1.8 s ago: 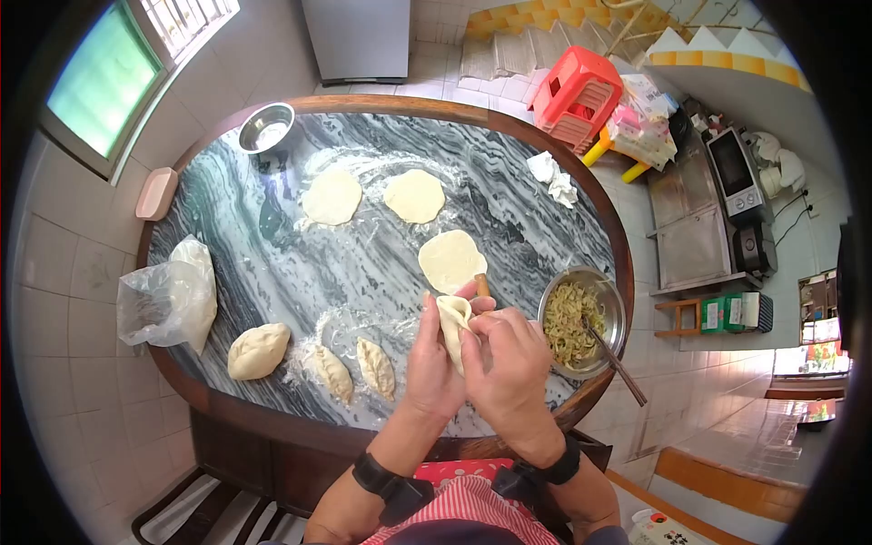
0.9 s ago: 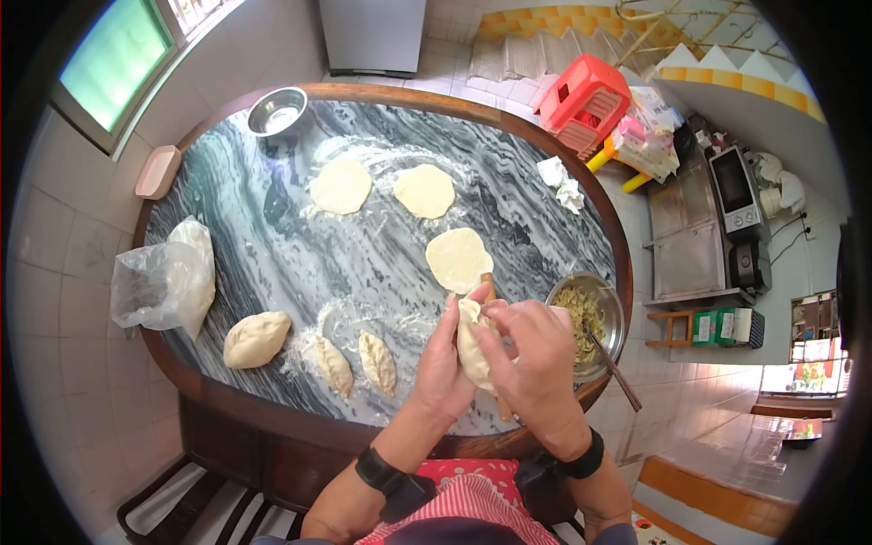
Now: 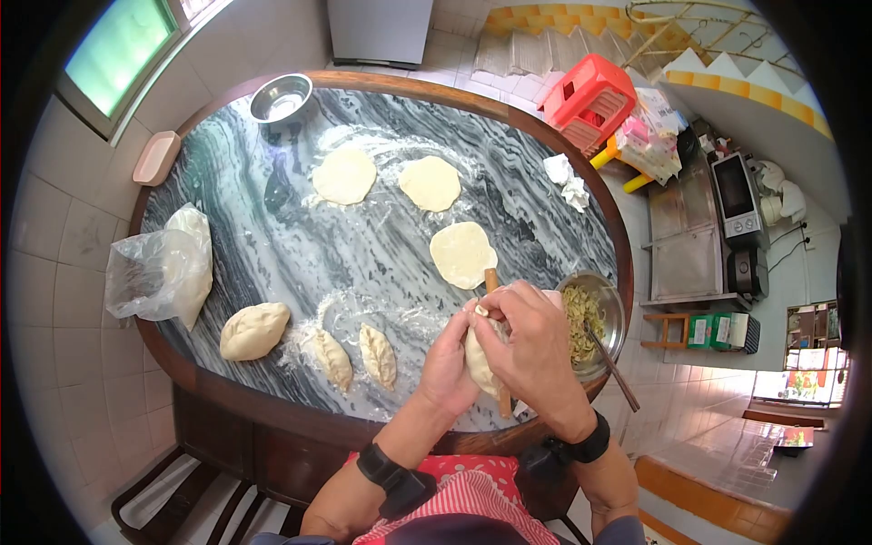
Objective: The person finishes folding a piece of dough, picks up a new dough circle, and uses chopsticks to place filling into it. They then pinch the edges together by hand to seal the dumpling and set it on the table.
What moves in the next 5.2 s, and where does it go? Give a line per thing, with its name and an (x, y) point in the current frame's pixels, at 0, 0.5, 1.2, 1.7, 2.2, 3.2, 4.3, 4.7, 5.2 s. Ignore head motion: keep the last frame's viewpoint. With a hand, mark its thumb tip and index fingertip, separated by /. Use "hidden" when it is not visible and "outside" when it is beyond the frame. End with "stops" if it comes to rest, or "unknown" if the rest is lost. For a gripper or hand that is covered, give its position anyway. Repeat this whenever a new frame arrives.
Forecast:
pleated dumpling: (478, 354) (462, 339) (473, 377) (472, 419) (454, 434) (381, 405) (345, 376) (355, 377) (344, 393)
left hand: (462, 304)/(494, 296) (432, 298)/(466, 282) (438, 347)/(468, 321) (443, 388)/(477, 364) (419, 404)/(453, 380) (364, 370)/(409, 364) (351, 350)/(394, 345) (328, 339)/(366, 329) (325, 355)/(367, 355)
right hand: (480, 318)/(488, 310) (492, 366)/(515, 332) (500, 397)/(511, 374) (490, 437)/(498, 428) (480, 449)/(486, 438) (401, 429)/(406, 417) (347, 398)/(342, 381) (405, 418)/(412, 405) (380, 425)/(399, 377)

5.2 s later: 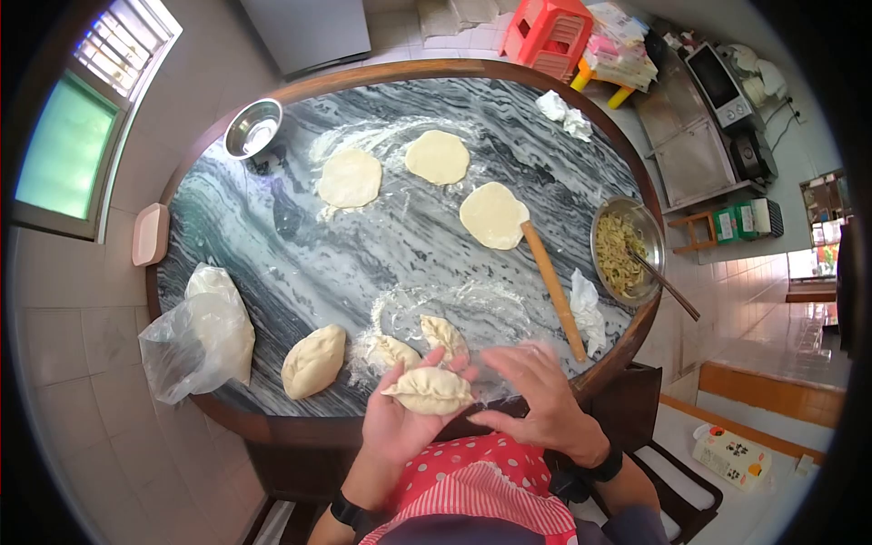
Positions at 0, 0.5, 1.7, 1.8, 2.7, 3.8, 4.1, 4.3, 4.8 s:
pleated dumpling: (431, 391) (487, 367) (490, 323) stops
flat dough circle: (493, 215) (493, 215) (493, 215) (493, 215) (493, 215) (490, 218) (482, 218) (490, 224) (499, 315)
wooden rolling pin: (555, 290) (555, 290) (555, 290) (555, 290) (541, 254) (563, 276) stops
left hand: (400, 361)/(442, 346) (441, 358)/(486, 358) (336, 352)/(367, 339) (341, 348)/(372, 335) (368, 287)/(396, 277) (367, 270)/(391, 262) (390, 262)/(412, 257) (411, 268)/(441, 266) (444, 282)/(506, 272)
right hand: (483, 411)/(489, 358) (476, 387)/(473, 356) (508, 348)/(524, 310) (515, 353)/(531, 314) (535, 253)/(548, 231) (503, 211)/(514, 206) (497, 210)/(502, 209) (498, 212)/(497, 205) (527, 315)/(526, 293)

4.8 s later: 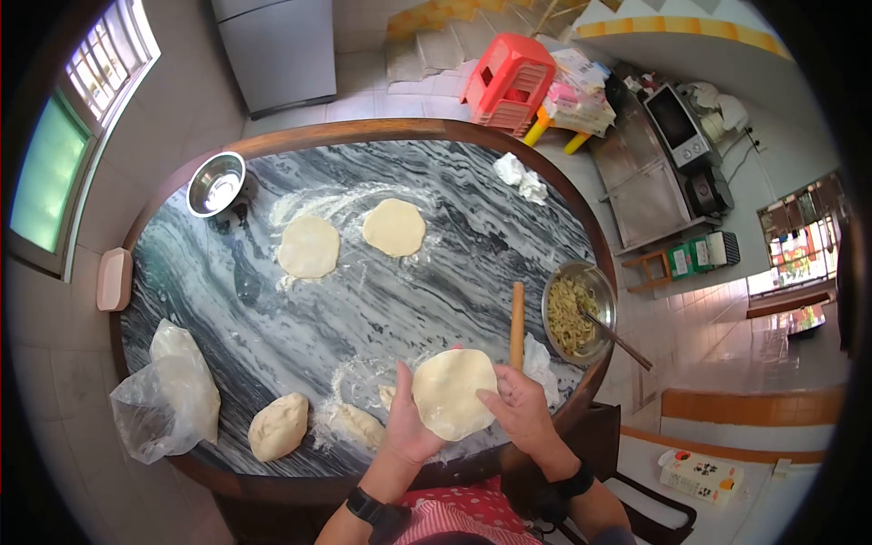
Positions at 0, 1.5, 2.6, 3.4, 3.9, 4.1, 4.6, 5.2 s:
flat dough circle: (454, 392) (538, 403) (551, 450) (335, 520) (312, 491) (309, 491) (291, 485) (291, 485)
left hand: (401, 362)/(459, 352) (502, 426)/(531, 381) (496, 463)/(513, 423) (302, 538)/(295, 507) (277, 502)/(279, 470) (271, 499)/(275, 466) (262, 496)/(257, 468) (271, 493)/(263, 466)
right hand: (480, 392)/(479, 370) (576, 452)/(572, 445) (579, 454)/(559, 433) (330, 452)/(327, 450) (331, 386)/(331, 390) (378, 347)/(380, 350) (326, 364)/(318, 352) (174, 435)/(149, 432)

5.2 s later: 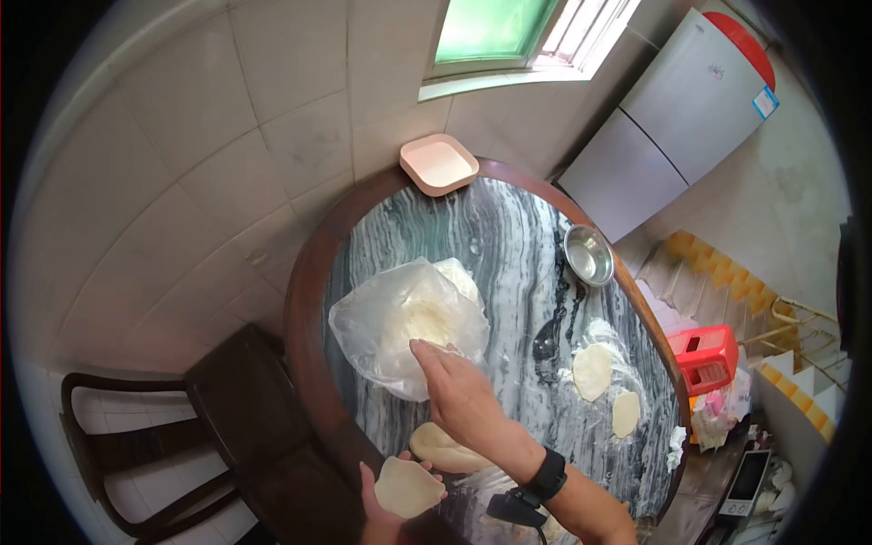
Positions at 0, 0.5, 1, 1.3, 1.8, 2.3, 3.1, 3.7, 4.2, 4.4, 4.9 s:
flat dough circle: (407, 488) (405, 489) (405, 488) (407, 487) (406, 487) (430, 500) (476, 524) (469, 526) (570, 534) (581, 536) (587, 544)
left hand: (358, 464)/(403, 452) (353, 468)/(396, 454) (354, 465)/(399, 451) (357, 463)/(402, 450) (364, 466)/(403, 448) (394, 481)/(432, 458) (443, 505)/(486, 481) (426, 508)/(477, 482) (564, 515)/(586, 496) (574, 515)/(601, 500) (579, 529)/(610, 515)
right hand: (435, 380)/(416, 347) (430, 347)/(426, 332) (443, 337)/(444, 334) (550, 348)/(534, 341) (588, 455)/(586, 446) (622, 491)/(621, 483) (615, 507)/(614, 500) (627, 461)/(625, 451) (616, 488)/(615, 483) (629, 512)/(629, 505) (608, 542)/(599, 530)

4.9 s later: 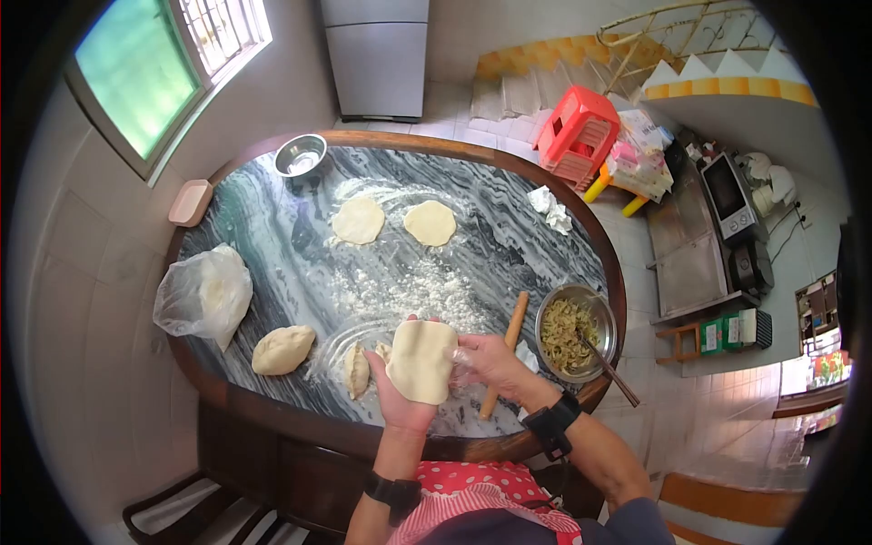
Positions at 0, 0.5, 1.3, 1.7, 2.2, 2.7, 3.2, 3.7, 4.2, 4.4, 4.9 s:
flat dough circle: (421, 361) (457, 412) (501, 434) (479, 405) (481, 384) (522, 384) (544, 399) (548, 408) (550, 411) (556, 411) (560, 405)
pair of dark chopsticks: (609, 371) (609, 371) (609, 371) (609, 371) (609, 371) (633, 348) (631, 362) (637, 348) (644, 316) (641, 300) (649, 310)
left hand: (367, 348)/(411, 317) (394, 428)/(422, 387) (468, 435)/(484, 397) (448, 402)/(462, 365) (446, 371)/(466, 337) (490, 373)/(513, 338) (513, 398)/(529, 358) (516, 414)/(531, 373) (516, 419)/(532, 376) (524, 418)/(538, 377) unknown
right hand: (453, 345)/(446, 340) (495, 398)/(487, 393) (545, 426)/(537, 421) (545, 386)/(541, 378) (650, 351)/(645, 331) (634, 351)/(634, 345) (631, 357)/(629, 352) (640, 350)/(636, 343) (647, 318)/(644, 314) (647, 302)/(644, 300) (653, 310)/(651, 306)

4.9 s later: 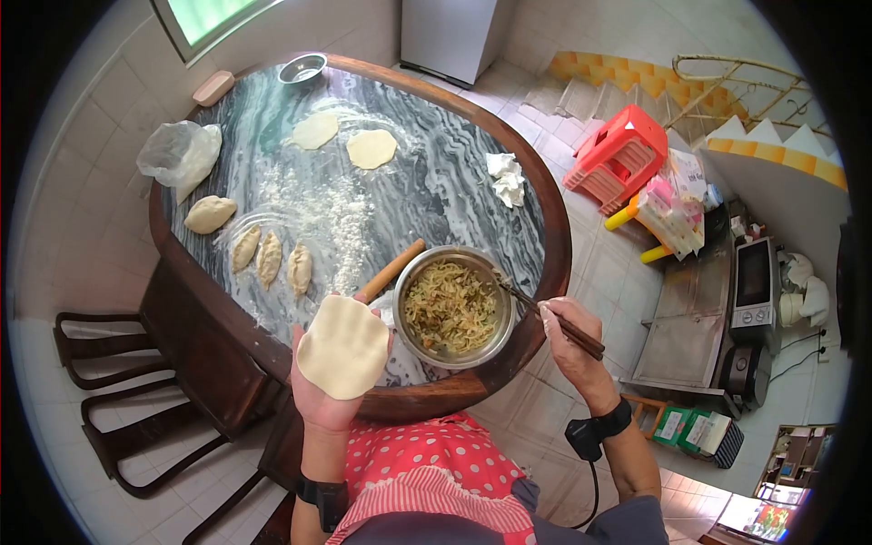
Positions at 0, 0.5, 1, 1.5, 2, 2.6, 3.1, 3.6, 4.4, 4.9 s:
flat dough circle: (339, 346) (351, 345) (350, 340) (346, 343) (340, 350) (345, 347) (379, 351) (376, 326) (383, 274) (420, 275)
pair of dark chopsticks: (550, 317) (536, 344) (539, 349) (559, 340) (528, 343) (536, 336) (527, 337) (526, 332) (535, 364) (570, 370)
clump of shredded vegetable filling: hidden hidden hidden hidden hidden hidden (466, 320) (460, 315) (473, 320) (496, 305)
right hand: (546, 315)/(545, 308) (528, 343)/(527, 335) (535, 347)/(536, 337) (558, 335)/(561, 328) (520, 343)/(522, 332) (530, 328)/(527, 322) (525, 330)/(515, 326) (534, 317)/(519, 322) (555, 357)/(538, 354) (596, 368)/(577, 360)

